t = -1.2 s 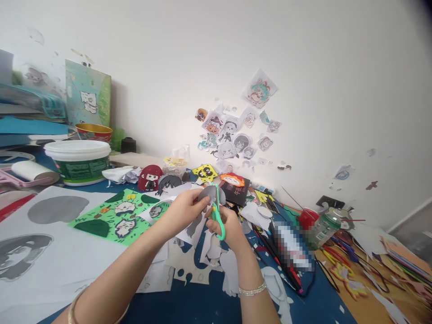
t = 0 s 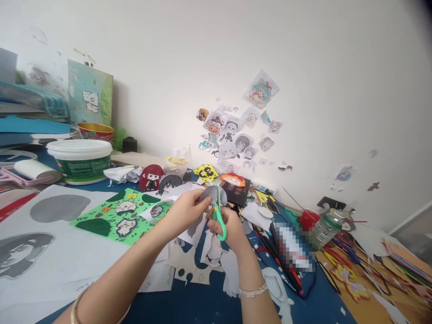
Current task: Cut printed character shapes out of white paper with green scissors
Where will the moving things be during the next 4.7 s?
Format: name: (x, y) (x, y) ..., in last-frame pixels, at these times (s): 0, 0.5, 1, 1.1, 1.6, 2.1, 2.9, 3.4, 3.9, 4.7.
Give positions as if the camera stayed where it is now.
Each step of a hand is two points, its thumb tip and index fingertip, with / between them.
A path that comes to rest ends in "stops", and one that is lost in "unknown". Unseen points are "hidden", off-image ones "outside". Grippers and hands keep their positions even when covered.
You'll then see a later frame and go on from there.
grey printed paper cutout: (213, 196) (213, 196) (213, 196) (212, 196) (212, 198) (211, 198) (219, 203) stops
left hand: (212, 198)/(206, 210) (211, 198)/(203, 209) (210, 198)/(205, 209) (210, 197)/(205, 208) (210, 199)/(203, 209) (210, 197)/(205, 207) (216, 202)/(210, 212) (221, 205)/(214, 216) (217, 198)/(209, 211) (217, 198)/(208, 211)
right hand: (206, 223)/(209, 219) (204, 225)/(209, 219) (205, 226)/(210, 220) (205, 226)/(209, 220) (204, 226)/(208, 219) (204, 226)/(209, 220) (212, 221)/(212, 221) (214, 225)/(213, 223) (212, 226)/(209, 216) (209, 227)/(211, 223)

